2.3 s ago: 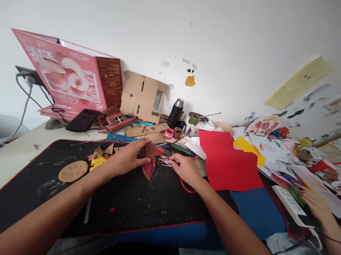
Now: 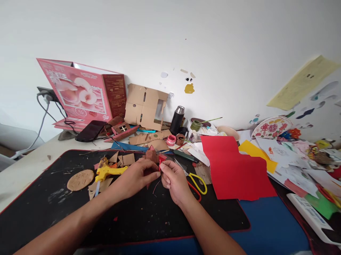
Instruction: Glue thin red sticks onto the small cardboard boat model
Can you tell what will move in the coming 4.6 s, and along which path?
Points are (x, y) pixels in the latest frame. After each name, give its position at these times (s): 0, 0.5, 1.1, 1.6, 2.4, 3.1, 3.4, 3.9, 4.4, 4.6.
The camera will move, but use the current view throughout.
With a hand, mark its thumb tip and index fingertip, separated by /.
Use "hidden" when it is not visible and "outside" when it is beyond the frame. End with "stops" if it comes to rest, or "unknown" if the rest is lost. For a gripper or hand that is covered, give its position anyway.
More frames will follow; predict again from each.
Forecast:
small red-brown cardboard boat: (151, 156) (151, 156) (151, 156) (151, 162) (147, 165) stops
thin red stick: (160, 166) (159, 171) (157, 175) (158, 172) (153, 170) (152, 171) stops
left hand: (160, 173)/(158, 177) (158, 176)/(153, 182) (154, 180)/(152, 179) (147, 187)/(148, 184) (140, 184)/(142, 183) (141, 184)/(142, 185) (141, 184)/(141, 187) (141, 185)/(142, 186) (141, 185)/(141, 189) (140, 187)/(139, 191)
right hand: (161, 163)/(161, 167) (160, 166)/(159, 169) (160, 169)/(161, 174) (162, 165)/(162, 170) (157, 165)/(154, 169) (156, 167)/(154, 169) (156, 167)/(155, 168) (155, 168)/(154, 170) stops

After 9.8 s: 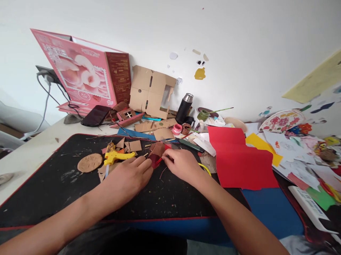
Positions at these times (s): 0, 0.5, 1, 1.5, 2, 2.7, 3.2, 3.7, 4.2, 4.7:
left hand: (149, 172)/(148, 174) (149, 172)/(148, 175) (149, 172)/(148, 174) (149, 172)/(148, 175) (148, 172)/(149, 173) (152, 174)/(156, 163) (159, 164)/(161, 161) (161, 164)/(160, 166) (159, 163)/(159, 165) (158, 164)/(157, 165)
right hand: (164, 157)/(163, 159) (164, 157)/(163, 158) (163, 158)/(162, 158) (163, 158)/(163, 159) (164, 158)/(163, 160) (167, 157)/(166, 161) (165, 163)/(165, 168) (164, 163)/(163, 168) (164, 163)/(162, 168) (171, 164)/(169, 166)

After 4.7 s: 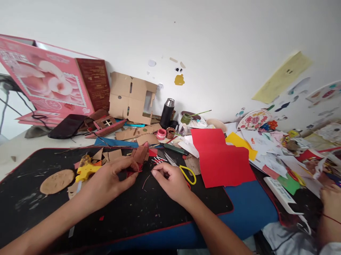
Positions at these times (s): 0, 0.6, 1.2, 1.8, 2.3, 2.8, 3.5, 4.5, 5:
thin red stick: (136, 171) (136, 168) (136, 164) (130, 155) (131, 154) (133, 152) (139, 148) (140, 153) (140, 154)
scissors with red and yellow handles: (182, 171) (179, 173) (180, 170) (177, 171) (169, 174) (159, 176) (154, 189) (149, 183) (149, 183)
left hand: (137, 173)/(137, 174) (138, 169)/(133, 173) (134, 164)/(131, 168) (128, 155)/(126, 158) (129, 154)/(128, 156) (133, 151)/(129, 156) (139, 148)/(134, 153) (143, 154)/(138, 158) (141, 154)/(137, 159)
right hand: (153, 171)/(152, 173) (182, 177)/(179, 168) (177, 170)/(180, 168) (181, 166)/(173, 169) (170, 169)/(164, 172) (165, 168)/(147, 169) (146, 180)/(136, 176) (136, 181)/(136, 180) (135, 181)/(138, 180)

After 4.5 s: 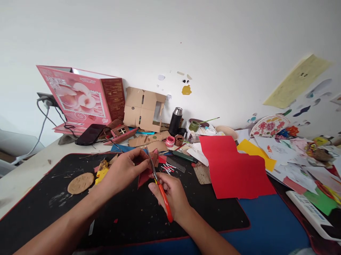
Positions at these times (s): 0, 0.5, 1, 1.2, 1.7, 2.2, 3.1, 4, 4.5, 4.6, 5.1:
thin red stick: (151, 159) (151, 160) (152, 161) (152, 160) (148, 159) (152, 162) (158, 168) (159, 170) (165, 167) (167, 167) (164, 169)
scissors with red and yellow handles: (159, 187) (159, 187) (160, 186) (164, 184) (189, 176) (188, 178) (198, 184) stops
left hand: (154, 160)/(149, 164) (152, 160)/(148, 165) (154, 160)/(150, 165) (155, 159)/(149, 164) (151, 160)/(148, 161) (155, 164)/(154, 158) (160, 171)/(159, 166) (157, 172)/(156, 168) (129, 155)/(126, 151) (128, 156)/(125, 153) (139, 177)/(140, 169)
right hand: (146, 186)/(147, 185) (146, 185)/(148, 186) (146, 185)/(147, 187) (151, 182)/(150, 181) (183, 174)/(185, 169) (194, 183)/(189, 175) (169, 178)/(167, 179) (164, 164)/(165, 169) (171, 161)/(170, 165) (172, 162)/(171, 166) (168, 164)/(169, 168)

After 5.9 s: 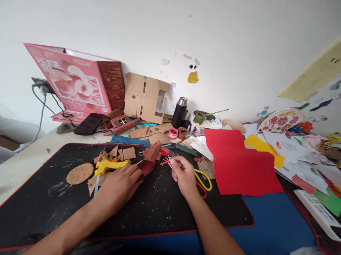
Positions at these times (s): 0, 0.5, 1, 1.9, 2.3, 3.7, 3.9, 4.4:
left hand: (141, 177)/(140, 180) (145, 182)/(144, 173) (155, 165)/(163, 156) (155, 164)/(161, 159) (155, 164)/(161, 160) (159, 162)/(160, 162) (158, 161)/(160, 161) (135, 148)/(134, 137)

